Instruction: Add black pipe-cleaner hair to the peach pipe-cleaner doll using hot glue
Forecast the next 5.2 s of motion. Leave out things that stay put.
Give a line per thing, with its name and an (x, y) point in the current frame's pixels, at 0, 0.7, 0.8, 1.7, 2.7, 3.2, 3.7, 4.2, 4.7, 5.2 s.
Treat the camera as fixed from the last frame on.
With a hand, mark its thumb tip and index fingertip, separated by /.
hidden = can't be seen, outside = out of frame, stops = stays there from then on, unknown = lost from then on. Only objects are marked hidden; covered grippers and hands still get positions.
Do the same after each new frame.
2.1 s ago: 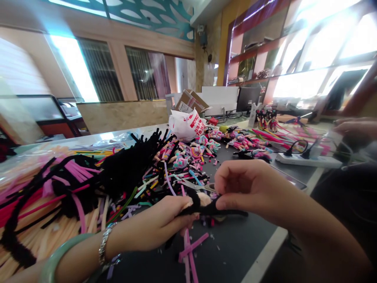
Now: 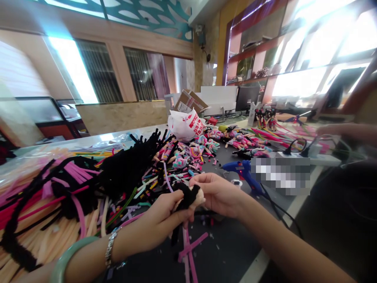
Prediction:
peach pipe-cleaner doll with black hair: (188, 199) (185, 201) (184, 201) (176, 193) (179, 196) (182, 204) (181, 205) (182, 207) stops
short black pipe-cleaner hair piece: (225, 211) (225, 211) (225, 211) (225, 211) (191, 197) (190, 191) (186, 193) (188, 193) (192, 198) (192, 196)
left hand: (193, 210)/(192, 213) (192, 201)/(193, 191) (191, 202)/(193, 193) (181, 185)/(187, 185) (185, 192)/(189, 198) (192, 207)/(196, 205) (197, 214)/(194, 207) (196, 216)/(193, 208) (198, 220)/(195, 211) (201, 221)/(198, 220)
right hand: (191, 188)/(193, 188) (194, 175)/(195, 178) (195, 175)/(196, 176) (205, 199)/(208, 201) (189, 185)/(195, 187) (189, 182)/(198, 186) (186, 186)/(196, 189) (194, 186)/(193, 187) (192, 186)/(194, 188) (189, 191)/(197, 196)

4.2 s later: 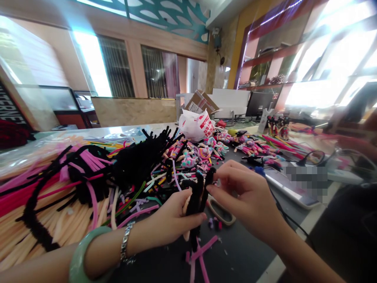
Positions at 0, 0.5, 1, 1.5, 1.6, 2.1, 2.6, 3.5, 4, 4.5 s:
peach pipe-cleaner doll with black hair: (194, 206) (197, 209) (196, 208) (197, 208) (196, 208) (200, 215) (202, 227) (206, 261) (205, 261) (200, 230)
short black pipe-cleaner hair piece: (206, 193) (212, 198) (214, 196) (214, 203) (214, 203) (222, 209) (223, 223) (227, 264) (225, 264) (215, 234)
left hand: (209, 217)/(204, 209) (211, 221)/(207, 212) (216, 222)/(210, 221) (209, 220)/(203, 223) (208, 221)/(204, 222) (206, 229)/(210, 227) (211, 242)/(208, 243) (191, 256)/(217, 257) (194, 253)/(215, 247) (203, 237)/(195, 218)
right hand: (211, 186)/(211, 187) (211, 185)/(212, 188) (210, 191)/(218, 196) (213, 193)/(218, 203) (215, 193)/(220, 203) (220, 194)/(226, 195) (215, 199)/(219, 202) (218, 254)/(210, 249) (213, 252)/(208, 251) (208, 217)/(208, 219)

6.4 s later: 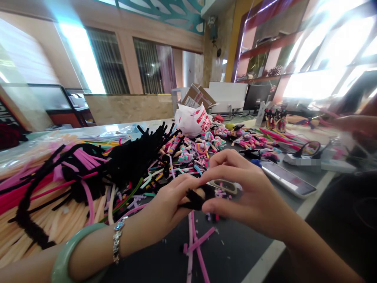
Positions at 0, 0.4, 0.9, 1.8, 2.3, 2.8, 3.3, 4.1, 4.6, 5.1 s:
short black pipe-cleaner hair piece: (207, 193) (208, 200) (201, 198) (206, 195) (208, 202) (209, 202) (208, 201) (204, 199) (204, 197) (202, 195)
left hand: (194, 202)/(206, 189) (191, 201)/(206, 196) (186, 197)/(205, 185) (184, 195)/(204, 184) (183, 195)/(202, 192) (188, 197)/(202, 194) (184, 196)/(201, 192) (181, 198)/(199, 183) (183, 194)/(210, 186) (184, 193)/(207, 186)
right hand: (201, 204)/(198, 186) (201, 206)/(196, 201) (208, 195)/(206, 199) (205, 180)/(212, 192) (201, 183)/(205, 194) (200, 185)/(205, 193) (198, 184)/(204, 192) (195, 182)/(202, 188) (194, 181)/(202, 188) (195, 175)/(205, 188)

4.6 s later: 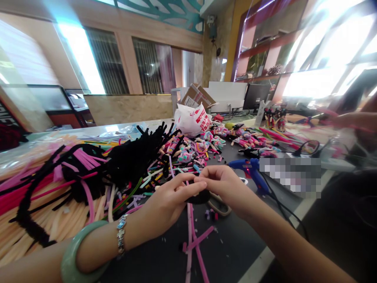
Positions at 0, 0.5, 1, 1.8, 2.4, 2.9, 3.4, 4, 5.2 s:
peach pipe-cleaner doll with black hair: (196, 193) (194, 191) (189, 190) (188, 195) (186, 198) (185, 198) (184, 197) (183, 195) (181, 193)
short black pipe-cleaner hair piece: (203, 197) (200, 194) (193, 188) (188, 179) (184, 179) (183, 178) (186, 181) stops
left hand: (182, 193)/(208, 186) (183, 193)/(206, 185) (198, 197)/(201, 180) (201, 194)/(196, 171) (199, 189)/(194, 175) (197, 187)/(193, 174) (201, 194)/(197, 169) (198, 191)/(193, 171) (196, 196)/(191, 173)
right hand: (193, 180)/(201, 187) (193, 175)/(203, 187) (193, 171)/(192, 182) (195, 167)/(200, 180) (197, 171)/(202, 176) (199, 175)/(193, 172) (195, 176)/(188, 175) (198, 173)/(194, 171) (190, 185)/(191, 180)

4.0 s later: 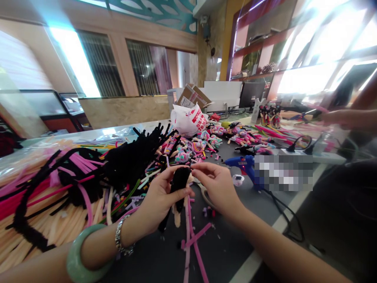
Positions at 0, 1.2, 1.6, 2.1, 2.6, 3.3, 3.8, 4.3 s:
right hand: (193, 171)/(189, 170) (186, 184)/(186, 178) (186, 183)/(186, 176) (178, 185)/(186, 174) (184, 183)/(185, 176) (185, 180)/(183, 174) (185, 182)/(182, 180) (185, 181)/(181, 171)

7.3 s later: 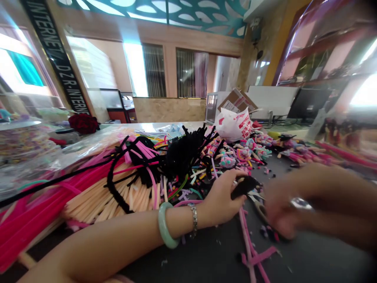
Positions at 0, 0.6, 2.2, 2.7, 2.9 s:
peach pipe-cleaner doll with black hair: (243, 188) (249, 198) (259, 214) (246, 193) (244, 189)
short black pipe-cleaner hair piece: (249, 184) (255, 195) (267, 214) (254, 191) (251, 186)
long thick black pipe cleaner: (114, 164) (114, 164) (91, 119) hidden hidden
left hand: (248, 197)/(251, 179) (245, 206)/(258, 188) (253, 222)/(276, 207) (255, 209)/(256, 185) (258, 207)/(255, 186)
right hand: (263, 212)/(265, 217) (182, 147)/(179, 141) (127, 106)/(129, 105) unknown

